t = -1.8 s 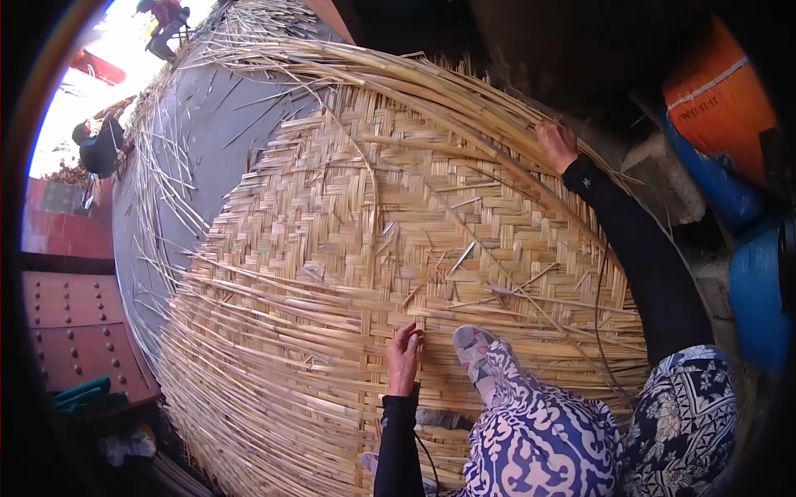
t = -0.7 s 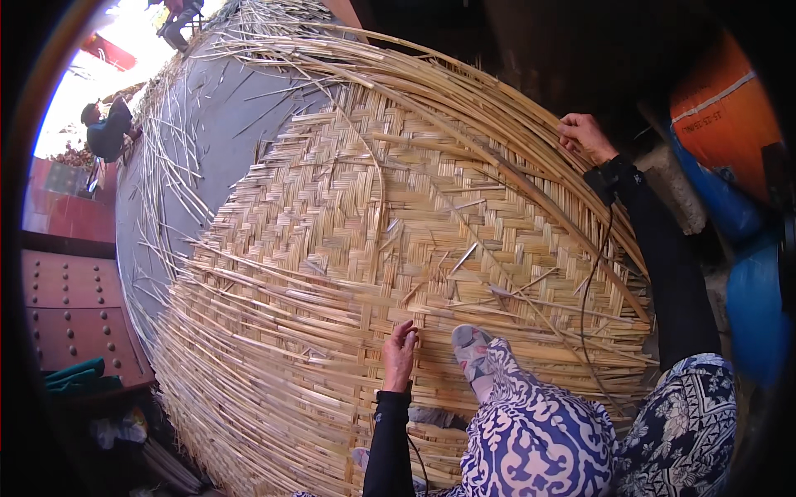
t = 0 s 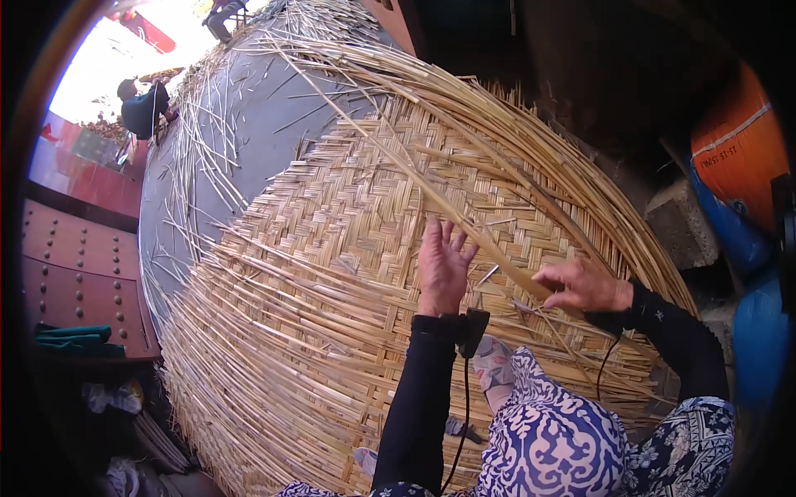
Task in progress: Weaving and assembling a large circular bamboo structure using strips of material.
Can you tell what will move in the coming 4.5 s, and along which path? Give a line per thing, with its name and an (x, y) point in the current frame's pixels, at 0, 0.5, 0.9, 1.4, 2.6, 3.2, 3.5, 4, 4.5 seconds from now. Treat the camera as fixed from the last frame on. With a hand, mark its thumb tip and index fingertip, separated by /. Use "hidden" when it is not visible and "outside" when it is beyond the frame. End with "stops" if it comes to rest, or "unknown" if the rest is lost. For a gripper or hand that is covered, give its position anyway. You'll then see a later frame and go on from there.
long flat bamboo strip: (435, 199) (419, 215) (507, 261) (528, 346) (193, 438) (339, 402) (350, 385) (384, 344) (363, 349)
left hand: (436, 223)/(445, 216) (399, 193)/(403, 191) (269, 154)/(286, 129) (73, 218)/(67, 198) unknown
right hand: (547, 308)/(536, 281) (656, 322)/(660, 270) (694, 354)/(711, 318) (663, 357)/(662, 351) (359, 246)/(377, 218) (368, 355)/(375, 332) (372, 344)/(373, 331) (531, 190)/(511, 207) (452, 250)/(452, 246)

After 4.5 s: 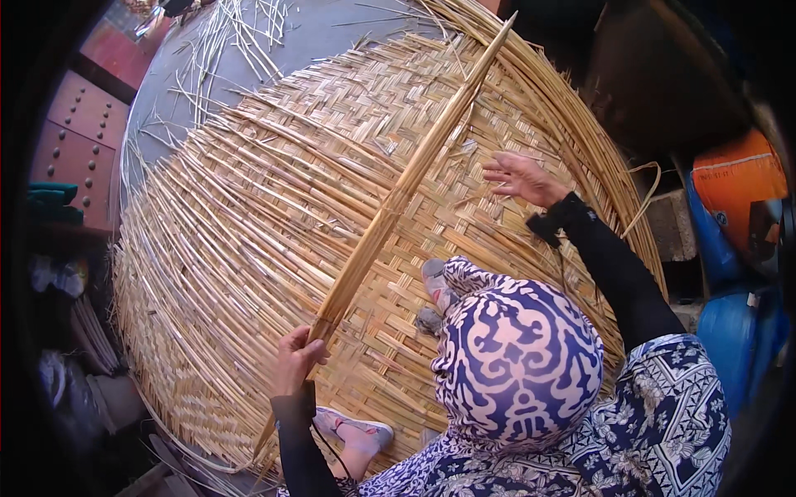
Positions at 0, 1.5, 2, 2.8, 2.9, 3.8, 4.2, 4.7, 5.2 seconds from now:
long flat bamboo strip: (379, 227) (362, 251) (366, 251) (335, 252) (336, 258) (368, 255) (366, 259) (364, 252) (358, 237)
knife with cloth-wrapped handle: (428, 321) (428, 321) (428, 321) (428, 321) (428, 321) (428, 321) (428, 321) (428, 321) (403, 251)
left hand: (319, 343)/(322, 336) (313, 357)/(316, 349) (310, 362)/(312, 358) (304, 349)/(305, 343) (304, 354)/(304, 347) (319, 372)/(321, 363) (314, 376)/(317, 368) (316, 365)/(319, 354) (311, 366)/(314, 356)
right hand: (498, 156)/(490, 159) (499, 97)/(471, 104) (475, 92)/(474, 90) (425, 276)/(419, 274) (434, 305)/(428, 307) (458, 86)/(447, 77) (456, 103)/(449, 102) (447, 129)/(443, 145) (411, 250)/(406, 243)

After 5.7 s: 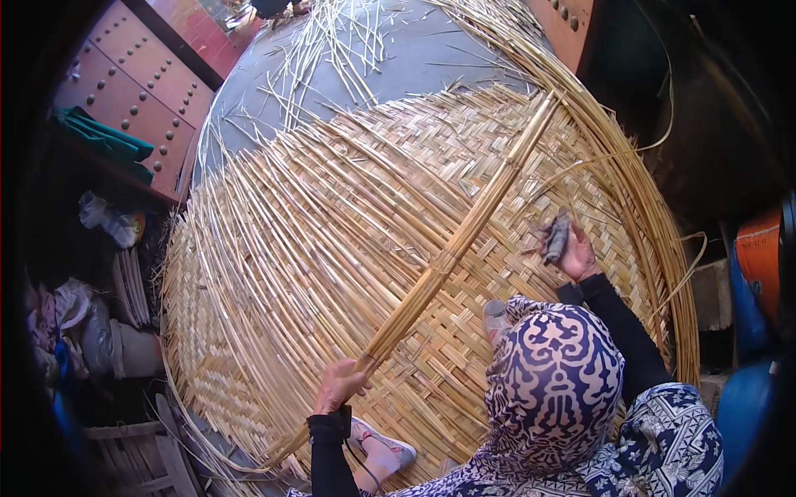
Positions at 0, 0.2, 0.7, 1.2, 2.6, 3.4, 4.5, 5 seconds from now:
long flat bamboo strip: (435, 273) (429, 272) (438, 290) (442, 306) (294, 222) (363, 254) (338, 291) (373, 284)
knife with cloth-wrapped handle: (557, 237) (571, 200) (541, 187) (555, 185) (466, 104) (445, 207) (370, 296) (592, 107)
left hand: (364, 375)/(366, 370) (359, 376)/(362, 367) (357, 390)/(362, 388) (371, 381)/(371, 382) (276, 346)/(278, 341) (321, 306)/(317, 296) (322, 307)/(315, 299) (295, 355)/(293, 356)
right hand: (566, 223)/(550, 223) (573, 192)/(560, 194) (539, 192)/(527, 167) (559, 193)/(533, 179) (471, 116)/(470, 105) (454, 147)/(457, 153) (404, 263)/(412, 252) (593, 107)/(593, 107)

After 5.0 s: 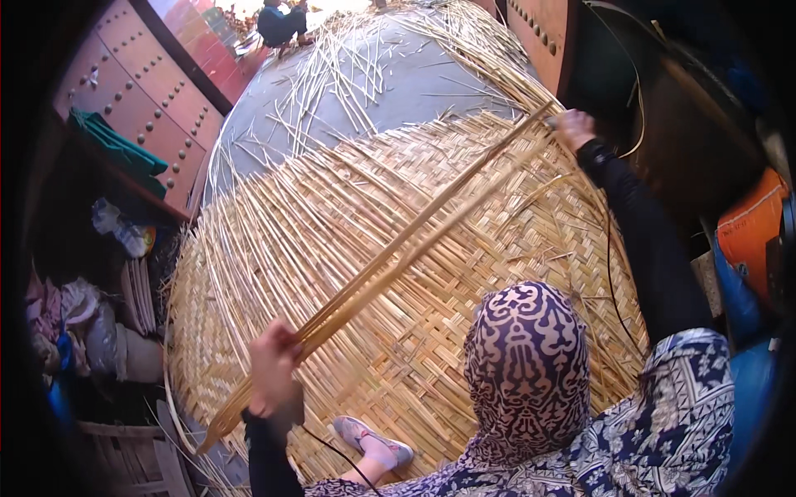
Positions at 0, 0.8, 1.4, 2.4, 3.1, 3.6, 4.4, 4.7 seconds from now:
long flat bamboo strip: (367, 283) (313, 243) (277, 311) (174, 313) (318, 268) (309, 277) (327, 292) (330, 299)
knife with cloth-wrapped handle: (555, 123) (397, 221) (354, 229) (400, 125) (395, 192) (415, 203) (396, 208) (393, 208)
left hand: (297, 345)/(295, 345) (297, 254)/(296, 248) (304, 253)/(294, 249) (115, 409)/(120, 418) (265, 367)/(264, 365) (260, 361)/(259, 364) (273, 395)/(270, 395) (271, 397)/(268, 395)
right hand: (561, 124)/(562, 124) (389, 213)/(381, 221) (343, 214)/(340, 223) (398, 116)/(382, 129) (391, 171)/(388, 184) (408, 189)/(406, 201) (389, 193)/(386, 203) (388, 195)/(386, 204)

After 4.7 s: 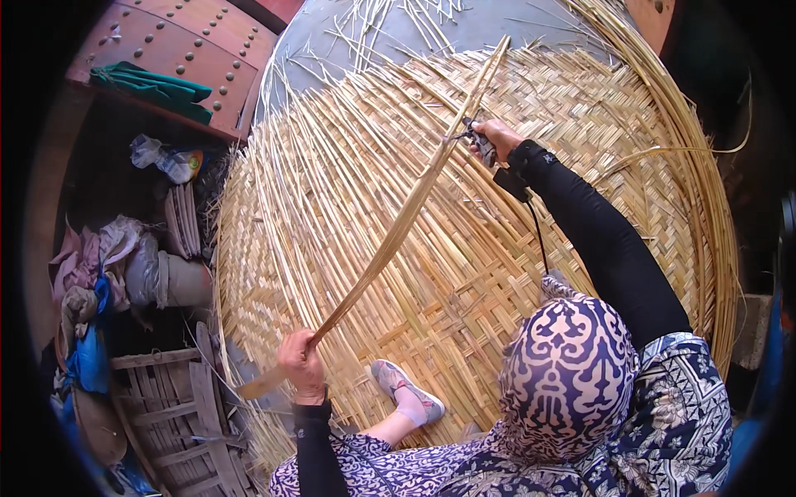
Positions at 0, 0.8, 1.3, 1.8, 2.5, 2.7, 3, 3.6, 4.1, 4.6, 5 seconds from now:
long flat bamboo strip: (396, 236) (358, 240) (347, 247) (393, 225) (434, 219) (444, 220) (451, 223) (454, 237) (455, 235) (447, 248) (441, 221)
knife with cloth-wrapped handle: (480, 142) (464, 177) (372, 170) (417, 204) (511, 165) (510, 167) (484, 218) (486, 230) (490, 234) (494, 229) (495, 195)
left hand: (315, 338)/(313, 336) (325, 336)/(322, 338) (344, 375)/(336, 371) (355, 176)/(334, 155) (420, 245)/(417, 246) (423, 245)/(421, 246) (433, 240)/(431, 243) (437, 244)/(435, 248) (436, 249)/(439, 248) (422, 265)/(391, 236) (372, 350)/(373, 341)
right hand: (475, 125)/(473, 136) (456, 158)/(454, 170) (374, 153)/(366, 162) (423, 210)/(414, 192) (510, 152)/(506, 155) (503, 157)/(500, 164) (482, 202)/(471, 199) (484, 215)/(478, 221) (488, 223)/(482, 229) (495, 216)/(484, 222) (488, 178)/(476, 178)

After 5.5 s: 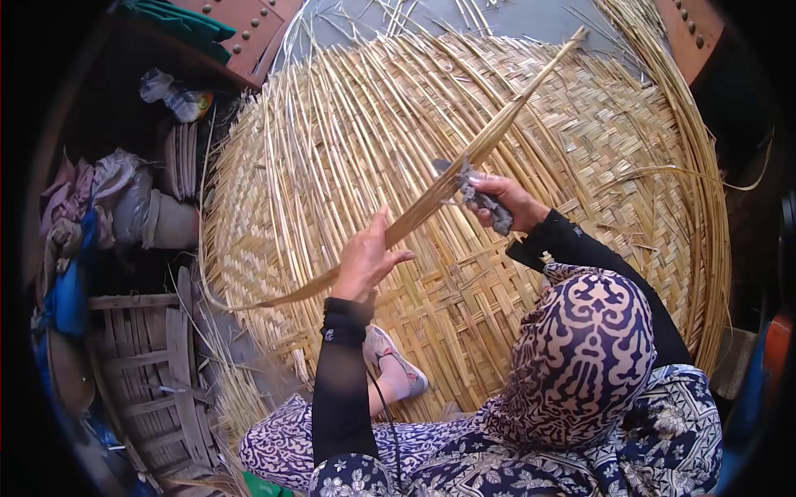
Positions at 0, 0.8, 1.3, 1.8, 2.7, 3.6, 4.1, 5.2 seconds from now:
long flat bamboo strip: (420, 211) (376, 183) (308, 158) (291, 188) (351, 262) (253, 341) (391, 241) (422, 218)
knife with cloth-wrapped handle: (478, 196) (516, 102) (504, 66) (473, 91) (455, 190) (486, 190) (428, 231) (496, 147)
left hand: (401, 249)/(382, 221) (281, 270)/(274, 279) (205, 303)/(192, 312) (200, 276)/(189, 284) (322, 288)/(310, 277) (191, 397)/(177, 404) (360, 273)/(350, 255) (356, 303)/(356, 302)
right hand: (476, 178)/(467, 183) (518, 90)/(505, 101) (493, 45)/(482, 59) (466, 72)/(448, 92) (454, 161)/(447, 161) (474, 163)/(473, 159) (416, 226)/(422, 223) (501, 129)/(489, 136)

